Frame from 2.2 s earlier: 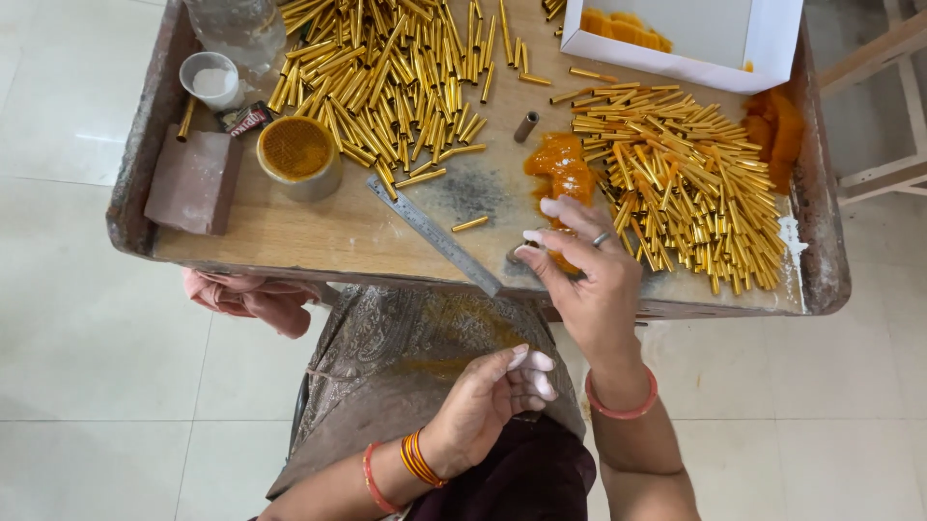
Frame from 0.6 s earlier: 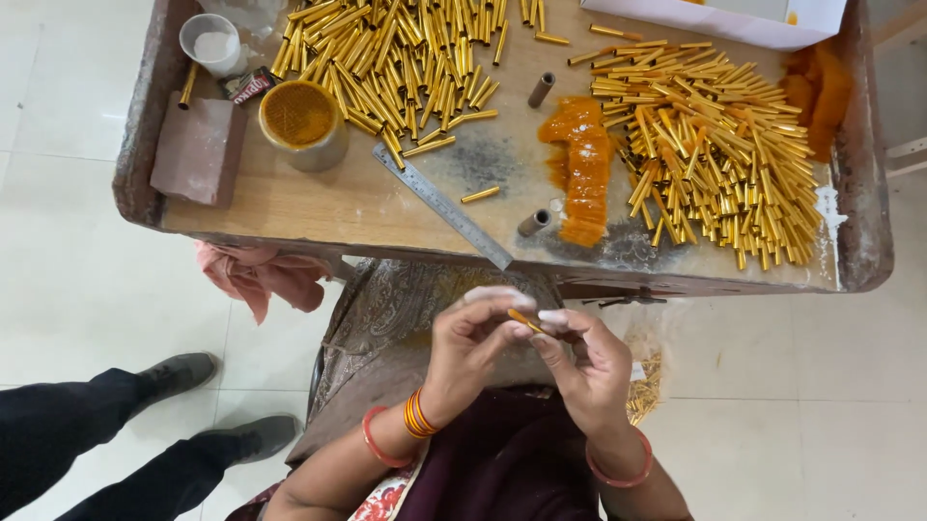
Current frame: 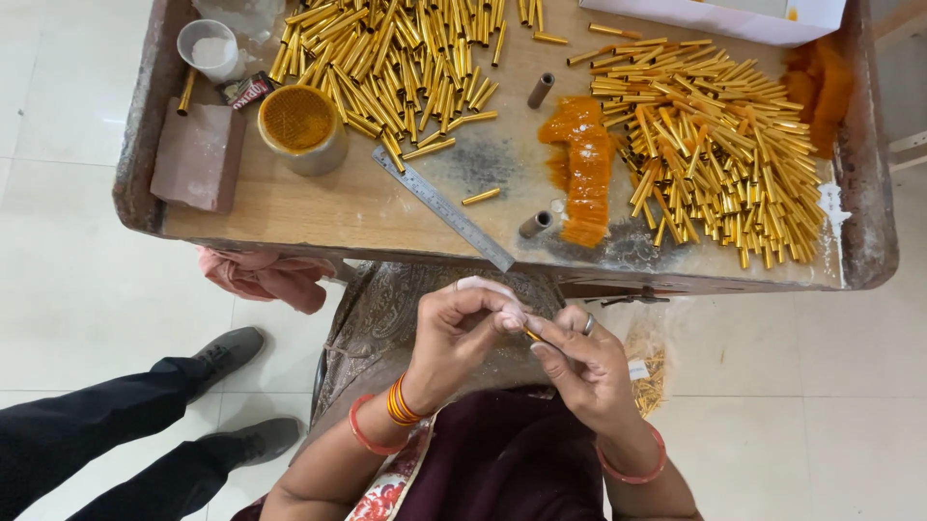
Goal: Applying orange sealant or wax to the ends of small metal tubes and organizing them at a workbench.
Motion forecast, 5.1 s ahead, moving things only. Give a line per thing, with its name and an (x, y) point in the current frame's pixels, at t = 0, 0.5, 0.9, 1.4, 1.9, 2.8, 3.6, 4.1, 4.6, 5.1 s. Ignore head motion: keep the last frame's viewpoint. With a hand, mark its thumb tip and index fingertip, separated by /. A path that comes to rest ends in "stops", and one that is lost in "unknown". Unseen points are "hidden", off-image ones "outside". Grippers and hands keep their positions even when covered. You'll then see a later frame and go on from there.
gold metal tube with orange tip: (530, 334) (522, 305) (521, 280) (512, 278) (517, 282) (602, 268) hidden hidden hidden hidden
gold metal tube: (481, 197) (481, 197) (481, 197) (481, 197) (481, 197) hidden (581, 297) (590, 296) (582, 327) (584, 312)
left hand: (519, 318)/(517, 319) (458, 280)/(455, 259) (485, 285)/(463, 245) (483, 285)/(458, 246) (485, 290)/(510, 267) (469, 223)/(482, 180) (574, 307)/(585, 256) (581, 300)/(542, 205) (576, 338)/(575, 274) (577, 323)/(580, 260)
right hand: (532, 353)/(526, 319) (530, 316)/(525, 302) (531, 296)/(529, 274) (522, 296)/(520, 272) (522, 298)/(522, 279) (610, 275)/(603, 265) (604, 203)/(602, 189) (679, 247)/(669, 190) (599, 239)/(605, 219) (597, 229)/(600, 213)

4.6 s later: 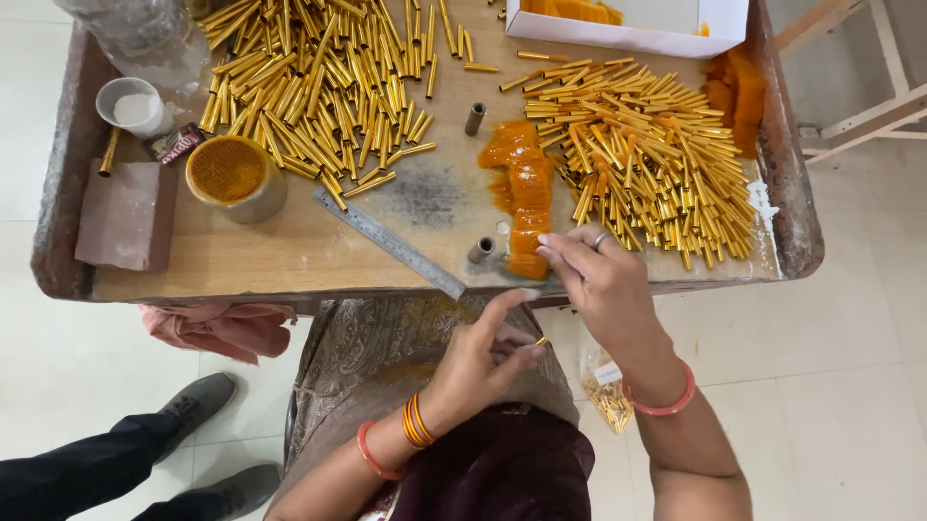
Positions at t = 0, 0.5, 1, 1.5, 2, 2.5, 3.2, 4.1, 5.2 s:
gold metal tube: (537, 343) (538, 328) (532, 321) (505, 312) (472, 301) (485, 339) (487, 335) (487, 322) (529, 321)
small orange wax strip: hidden hidden hidden hidden (495, 322) (496, 355) (525, 335) hidden hidden
left hand: (535, 353)/(529, 289) (534, 339)/(531, 275) (529, 331)/(526, 272) (518, 382)/(530, 368) (478, 350)/(478, 309) (477, 330)/(491, 336) (474, 340)/(474, 329) (477, 330)/(470, 321) (501, 337)/(500, 336)
right hand: (546, 255)/(548, 234) (543, 244)/(544, 229) (541, 244)/(545, 229) (538, 244)/(543, 228) (515, 334)/(516, 327) (482, 372)/(495, 330) (521, 333)/(519, 324) (490, 332)/(493, 308) (548, 315)/(547, 307)

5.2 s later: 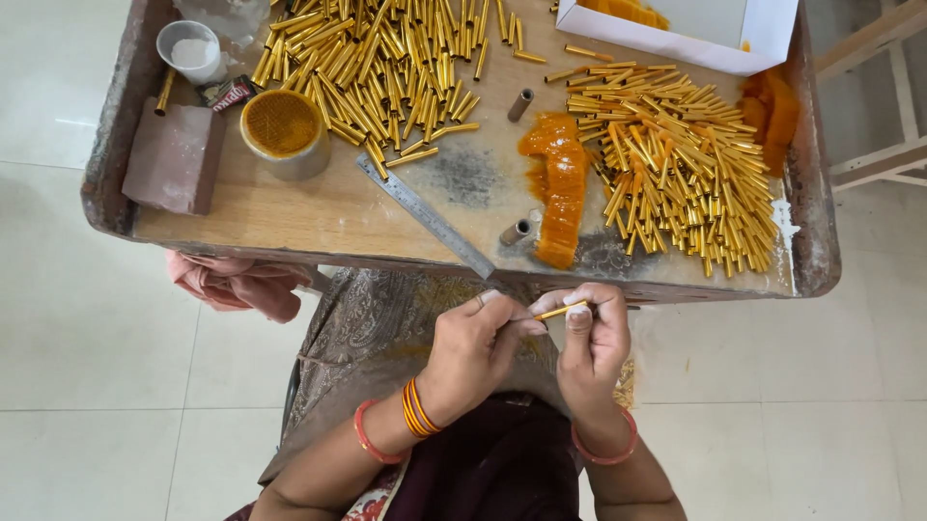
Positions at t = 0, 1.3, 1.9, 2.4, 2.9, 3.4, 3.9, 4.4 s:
gold metal tube: (556, 311) (523, 333) (515, 342) (524, 321) (549, 248) (555, 287) (546, 233) hidden
gold metal tube: (411, 158) (411, 158) (411, 158) (411, 158) (411, 158) (411, 158) (411, 158) (433, 164)
left hand: (530, 323)/(529, 323) (525, 341)/(530, 322) (519, 340)/(532, 331) (510, 324)/(513, 311) (518, 328)/(510, 303) (524, 331)/(512, 296) (520, 329)/(505, 318) (427, 170)/(418, 163)
right hand: (579, 305)/(576, 298) (536, 316)/(535, 312) (564, 286)/(567, 286) (543, 321)/(548, 309) (532, 266)/(541, 254) (573, 281)/(568, 271) (548, 236)/(563, 221) (520, 243)/(538, 220)

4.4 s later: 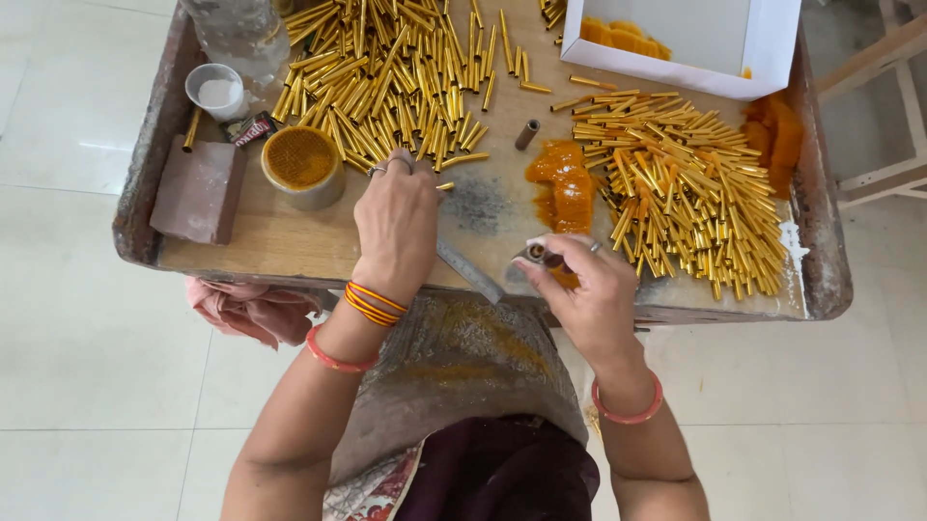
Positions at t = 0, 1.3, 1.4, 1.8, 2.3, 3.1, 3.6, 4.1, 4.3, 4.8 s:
gold metal tube: hidden hidden hidden (502, 367) (560, 352) (520, 350) (524, 362) (512, 328) (518, 319) (507, 309)
gold metal tube: (439, 188) (463, 202) stops
left hand: (434, 193)/(425, 186) (494, 338)/(519, 345) (511, 345)/(543, 363) (547, 332)/(567, 328) (547, 373)/(534, 346) (498, 347)/(498, 325) (511, 342)/(510, 343) (459, 315)/(449, 290) (483, 316)/(460, 278) (477, 318)/(453, 281)
right hand: (523, 262)/(540, 240) (525, 280)/(543, 243) (527, 274)/(542, 241) (535, 360)/(538, 351) (583, 350)/(579, 340) (526, 365)/(533, 342) (527, 380)/(522, 349) (525, 342)/(520, 327) (525, 332)/(525, 312) (515, 325)/(513, 304)

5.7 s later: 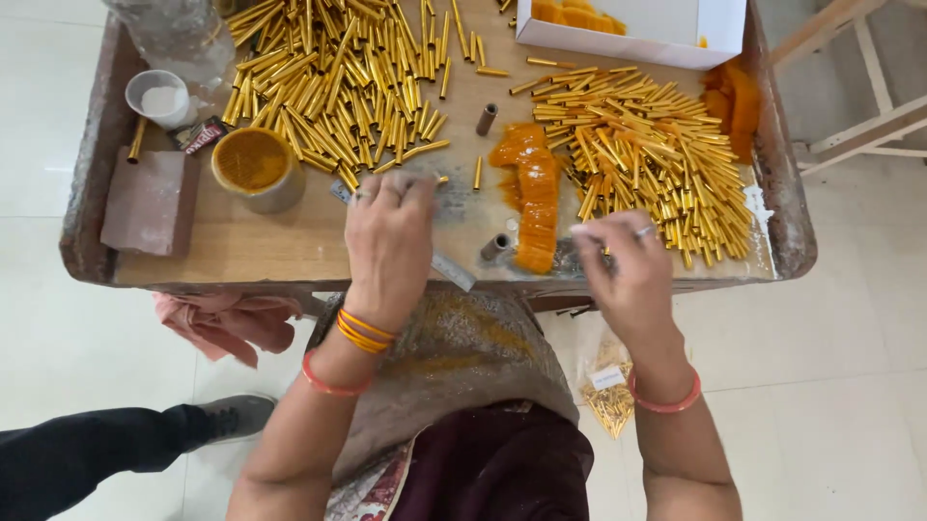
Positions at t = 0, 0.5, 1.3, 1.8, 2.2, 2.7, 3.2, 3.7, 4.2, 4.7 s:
gold metal tube: (436, 181) (526, 313) (512, 318) (506, 302) (496, 351) (489, 330) (489, 334) (490, 321) (524, 318) (559, 314)
small orange wax strip: hidden hidden hidden (517, 345) (515, 352) (534, 328) (515, 337) hidden hidden hidden
left hand: (436, 199)/(434, 176) (513, 320)/(525, 307) (491, 349)/(512, 323) (505, 328)/(507, 317) (496, 328)/(509, 334) (483, 334)/(485, 322) (486, 333)/(487, 324) (488, 328)/(483, 321) (475, 333)/(473, 315) (509, 337)/(504, 337)
right hand: (578, 237)/(581, 228) (550, 247)/(550, 235) (551, 248)/(555, 238) (522, 343)/(523, 339) (505, 345)/(513, 330) (537, 327)/(538, 321) (508, 334)/(515, 324) (501, 334)/(507, 311) (518, 276)/(524, 269) (586, 310)/(580, 302)

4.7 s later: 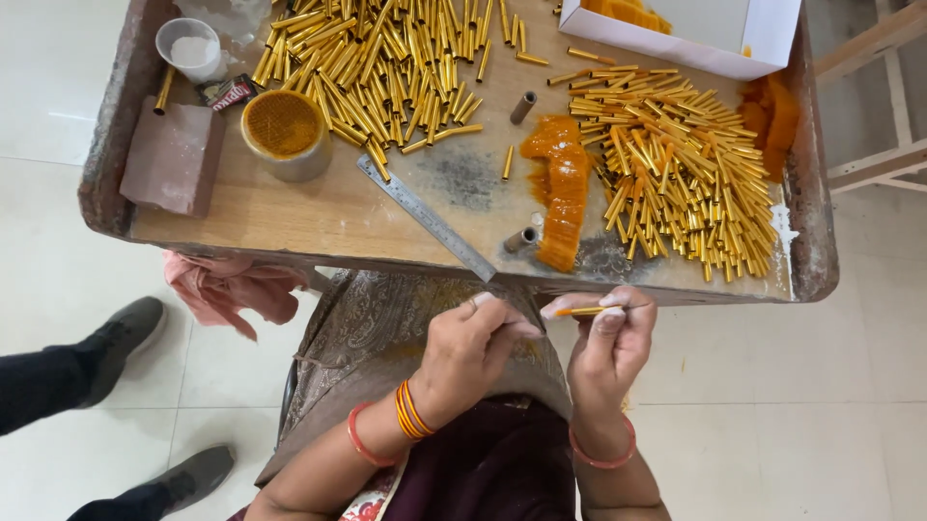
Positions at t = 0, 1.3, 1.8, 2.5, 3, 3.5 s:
gold metal tube: (587, 310) (529, 331) (513, 339) (529, 329) (514, 318) (519, 330)
small orange wax strip: hidden (534, 321) (519, 318) (535, 319) (514, 306) (489, 321)
left hand: (526, 328)/(521, 327) (528, 344)/(539, 319) (517, 335)/(532, 316) (522, 336)/(528, 325) (515, 328)/(521, 318) (513, 335)/(515, 323)
right hand: (609, 308)/(604, 299) (544, 312)/(542, 312) (586, 293)/(584, 299) (537, 323)/(541, 304) (548, 316)/(548, 307) (535, 343)/(545, 329)

